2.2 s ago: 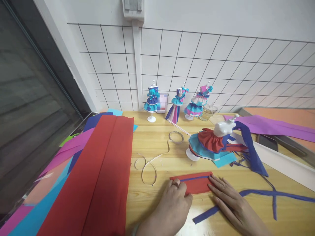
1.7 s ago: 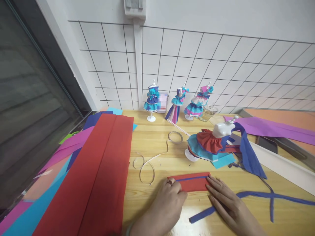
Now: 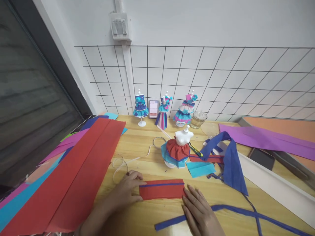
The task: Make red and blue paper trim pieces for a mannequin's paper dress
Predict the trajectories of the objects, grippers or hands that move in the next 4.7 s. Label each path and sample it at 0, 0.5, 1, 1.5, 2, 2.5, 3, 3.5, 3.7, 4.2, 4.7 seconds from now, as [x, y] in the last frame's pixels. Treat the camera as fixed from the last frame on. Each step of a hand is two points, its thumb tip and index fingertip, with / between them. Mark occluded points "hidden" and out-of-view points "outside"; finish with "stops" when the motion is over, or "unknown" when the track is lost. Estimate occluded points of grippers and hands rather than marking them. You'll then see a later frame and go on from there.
red paper piece with blue stripe: [161, 189] [162, 189] [170, 192] [185, 200] [195, 204] [166, 207] [148, 191] [152, 185] [154, 186] [155, 189] [152, 188]
yellow and black snips: [196, 151] [196, 151] [196, 151] [196, 151] [196, 151] [193, 147] [214, 147] [193, 200] [183, 198] [180, 196] [178, 198]
left hand: [141, 199]/[149, 186] [142, 192]/[147, 179] [159, 190]/[158, 190] [183, 201]/[177, 199] [210, 225]/[205, 218] [184, 225]/[178, 220] [161, 188]/[154, 180] [164, 181]/[156, 176] [166, 183]/[159, 178] [169, 191]/[161, 182] [159, 177]/[156, 175]
right hand: [185, 209]/[180, 197] [185, 209]/[182, 198] [190, 207]/[187, 193] [202, 189]/[195, 181] [207, 184]/[196, 172] [189, 153]/[191, 148] [217, 150]/[213, 145] [179, 211]/[176, 197] [171, 207]/[169, 196] [172, 197]/[169, 208] [168, 203]/[169, 212]

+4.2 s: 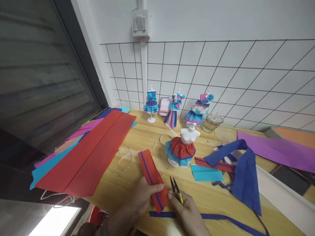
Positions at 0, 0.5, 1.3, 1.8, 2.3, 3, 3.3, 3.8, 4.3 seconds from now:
red paper piece with blue stripe: [154, 180] [151, 179] [154, 181] [156, 182] [157, 182] stops
yellow and black snips: [177, 192] [174, 194] [170, 185] [167, 182] [168, 181] stops
left hand: [166, 185]/[160, 176] [158, 170]/[157, 167] [161, 165]/[157, 166] [163, 166]/[162, 161] [164, 166]/[163, 162] [165, 167]/[165, 164] stops
right hand: [168, 191]/[165, 201] [164, 196]/[163, 204] [174, 187]/[168, 185] [168, 185]/[162, 183] [169, 184]/[162, 183] stops

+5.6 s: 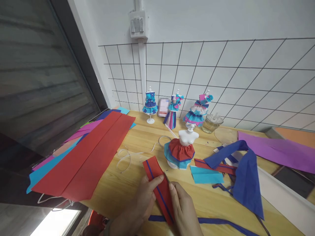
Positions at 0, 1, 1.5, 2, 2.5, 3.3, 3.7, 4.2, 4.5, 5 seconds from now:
red paper piece with blue stripe: [159, 188] [159, 190] [147, 197] [147, 190] [156, 190] [160, 186] [157, 187] [155, 186] [157, 184] [157, 184]
yellow and black snips: [168, 181] [168, 182] [196, 185] [200, 185] [213, 193] stops
long narrow blue paper strip: [212, 221] [212, 221] [212, 221] [212, 221] [212, 221] [212, 221] [212, 221] [212, 221] [207, 215] [210, 221]
left hand: [165, 175]/[167, 172] [166, 176]/[166, 172] [158, 182]/[156, 181] [147, 195]/[153, 193] [149, 191]/[157, 185] [161, 199]/[162, 189] [157, 205]/[159, 196] [156, 221]/[158, 199] [155, 211]/[158, 199] [163, 227]/[163, 220]
right hand: [170, 185]/[162, 188] [170, 185]/[163, 192] [197, 191]/[195, 186] [198, 193]/[196, 184] [174, 191]/[177, 200] [180, 197]/[172, 194] [181, 198]/[173, 194] [181, 199]/[175, 197] [179, 223]/[178, 224] [177, 217]/[176, 222]

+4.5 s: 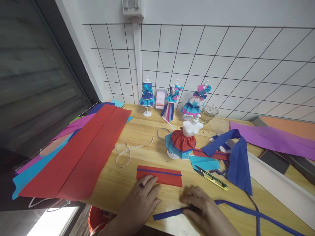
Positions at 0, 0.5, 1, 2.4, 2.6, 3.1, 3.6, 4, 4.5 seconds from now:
long narrow blue paper strip: [220, 202] [220, 206] [231, 207] [218, 207] stops
thin white tape roll: [163, 133] [163, 133] [163, 133] [150, 129] [155, 149] [179, 183] [187, 189] [194, 198] [199, 214]
left hand: [160, 200]/[161, 189] [168, 214]/[168, 208] [147, 190]/[156, 189] [149, 136]/[150, 137] [147, 157]/[150, 161] [155, 199]/[157, 184] [150, 191]/[155, 194] [156, 204]/[162, 194] [147, 197]/[147, 204]
right hand: [183, 208]/[182, 209] [181, 203]/[181, 208] [189, 191]/[186, 195] [185, 199]/[180, 200] [174, 197]/[170, 189] [172, 204]/[171, 204] unknown

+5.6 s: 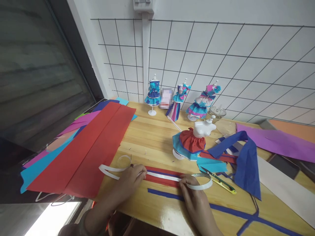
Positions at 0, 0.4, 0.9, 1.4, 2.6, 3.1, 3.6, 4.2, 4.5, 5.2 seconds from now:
thin white tape roll: [199, 182] [196, 182] [196, 182] [196, 177] [186, 170] [188, 172] [190, 171] [190, 169] [189, 171] [191, 172]
left hand: [144, 172]/[145, 180] [146, 178]/[146, 180] [147, 180]/[148, 182] [149, 177]/[151, 178] [150, 179]/[152, 176] [154, 179]/[152, 180] [152, 176]/[152, 178] [157, 182]/[152, 176] stops
right hand: [183, 185]/[181, 184] [181, 189]/[181, 189] [181, 190]/[181, 190] [183, 186]/[184, 186] [183, 184]/[182, 180] [182, 187]/[183, 183] [183, 183]/[184, 178] [182, 179]/[184, 178] [183, 184]/[183, 177] [182, 181]/[186, 187]

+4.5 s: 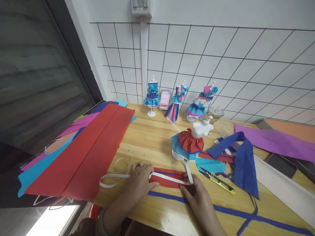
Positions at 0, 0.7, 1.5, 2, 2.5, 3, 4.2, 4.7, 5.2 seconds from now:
thin white tape roll: [188, 172] [190, 173] [200, 182] [195, 175] [191, 174] [186, 175] [182, 175] stops
left hand: [157, 184]/[151, 178] [155, 184]/[151, 177] [156, 185]/[151, 177] [156, 184]/[151, 176] [152, 178]/[150, 176] [149, 183]/[149, 177] [144, 180]/[145, 178] [145, 181]/[144, 178] [145, 182]/[143, 182]
right hand: [182, 185]/[182, 177] [181, 181]/[185, 187] [187, 187]/[182, 179] [181, 185]/[180, 176] [181, 184]/[178, 176] [179, 184]/[176, 182] [175, 186]/[173, 182] [174, 185]/[175, 189] [173, 183]/[175, 191]

